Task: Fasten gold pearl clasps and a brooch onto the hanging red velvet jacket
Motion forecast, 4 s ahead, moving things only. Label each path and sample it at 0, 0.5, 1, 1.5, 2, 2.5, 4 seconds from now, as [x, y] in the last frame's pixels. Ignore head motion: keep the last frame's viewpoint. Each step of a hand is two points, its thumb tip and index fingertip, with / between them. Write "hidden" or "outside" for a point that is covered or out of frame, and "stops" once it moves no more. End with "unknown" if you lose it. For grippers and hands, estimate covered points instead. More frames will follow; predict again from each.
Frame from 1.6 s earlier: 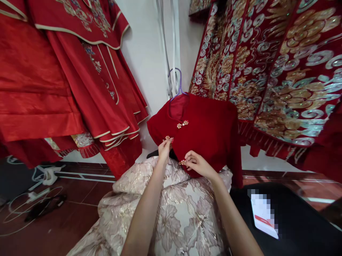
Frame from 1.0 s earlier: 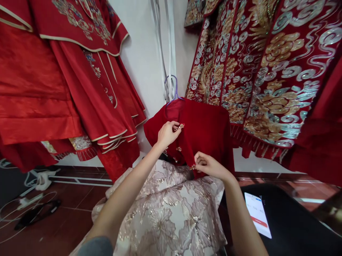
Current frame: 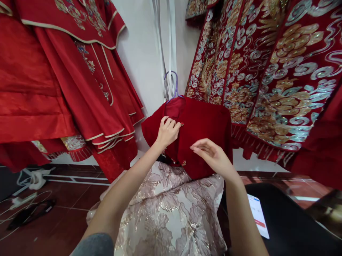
red velvet jacket with gold clasps: [190, 132] [182, 131] [187, 133] [185, 128] [185, 115] [185, 113] hidden
left hand: [178, 127]/[179, 128] [178, 127]/[178, 126] [178, 128]/[181, 129] [172, 130]/[169, 127] [162, 136]/[160, 139] [147, 140]/[148, 129] unknown
right hand: [196, 150]/[195, 148] [200, 127]/[201, 126] [206, 147]/[204, 145] [170, 130]/[187, 117] [198, 119]/[210, 111] [206, 115]/[213, 104] unknown

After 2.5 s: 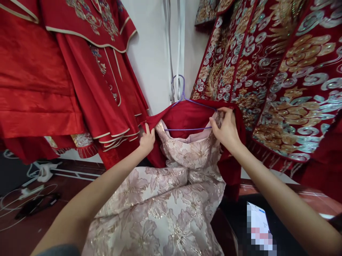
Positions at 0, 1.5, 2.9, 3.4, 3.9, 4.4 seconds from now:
red velvet jacket with gold clasps: [191, 118] hidden [148, 161] stops
pale pink floral brocade dress: [168, 201] hidden [169, 198] [174, 196] [172, 199] [169, 201]

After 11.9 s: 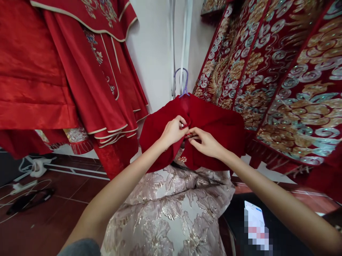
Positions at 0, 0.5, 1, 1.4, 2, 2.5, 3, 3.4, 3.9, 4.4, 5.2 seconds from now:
red velvet jacket with gold clasps: [195, 127] [195, 127] [195, 124] [194, 125] [195, 128] [196, 128] [196, 131] [195, 130] [197, 131] [197, 139] [195, 136]
left hand: [187, 128]/[188, 124] [185, 134]/[185, 132] [189, 137]/[187, 134] [189, 135]/[188, 133] [189, 133]/[188, 136] [191, 132]/[192, 134] [182, 140]/[189, 141] [182, 144]/[196, 146] [232, 194]/[228, 183] [225, 212]/[208, 209] [183, 159]/[185, 155]
right hand: [190, 140]/[187, 135] [192, 135]/[191, 132] [194, 133]/[190, 130] [193, 133]/[192, 129] [191, 133]/[195, 120] [193, 131]/[196, 121] [196, 155]/[202, 144] [204, 156]/[204, 145] [238, 148]/[239, 146] [224, 153]/[223, 148] [184, 163]/[188, 157]

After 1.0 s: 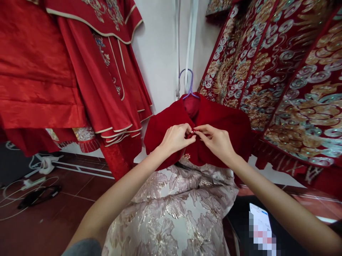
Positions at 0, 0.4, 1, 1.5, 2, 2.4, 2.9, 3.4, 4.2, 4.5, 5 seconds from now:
red velvet jacket with gold clasps: [199, 124] [199, 125] [199, 128] [201, 129] [200, 131] [199, 131] [201, 131] [201, 139] [199, 137] stops
left hand: [193, 137]/[191, 134] [193, 135]/[192, 133] [193, 134]/[192, 136] [195, 132]/[196, 134] [186, 140]/[193, 141] [186, 144]/[200, 147] [236, 195]/[232, 184] [229, 212]/[212, 209] [187, 159]/[189, 155] [182, 150]/[177, 143] [172, 148]/[171, 144]
right hand: [198, 133]/[194, 130] [197, 133]/[196, 129] [195, 133]/[199, 121] [198, 132]/[200, 121] [199, 156]/[206, 145] [209, 157]/[209, 146] [243, 149]/[244, 146] [229, 153]/[227, 149] [188, 163]/[191, 157] [191, 161]/[193, 156] [188, 158]/[186, 153]

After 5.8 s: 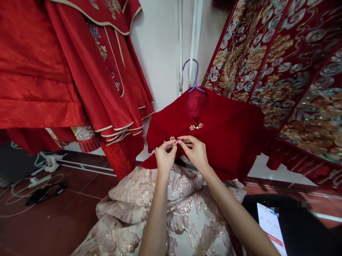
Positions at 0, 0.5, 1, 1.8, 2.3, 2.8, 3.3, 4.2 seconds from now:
left hand: [176, 144]/[177, 141] [162, 150]/[166, 146] [164, 169]/[169, 164] [167, 166]/[171, 162] [169, 165]/[170, 163] [169, 163]/[170, 160] [171, 165]/[172, 162] [177, 161]/[175, 155]
right hand: [181, 141]/[178, 139] [199, 158]/[196, 155] [192, 164]/[191, 160] [179, 166]/[179, 165] [177, 164]/[175, 162] [178, 163]/[176, 161] [185, 162]/[184, 160] [181, 167]/[183, 168]

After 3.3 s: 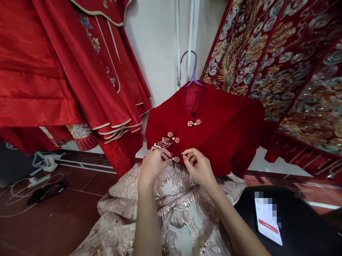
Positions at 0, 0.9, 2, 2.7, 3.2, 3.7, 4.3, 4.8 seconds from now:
left hand: [171, 161]/[172, 158] [176, 157]/[174, 151] [179, 130]/[182, 130] [201, 125]/[200, 126] [201, 124]/[200, 123] stops
right hand: [185, 157]/[183, 156] [180, 163]/[183, 164] [194, 179]/[197, 178] [238, 173]/[241, 175] [231, 174]/[235, 175] [229, 174]/[232, 176] stops

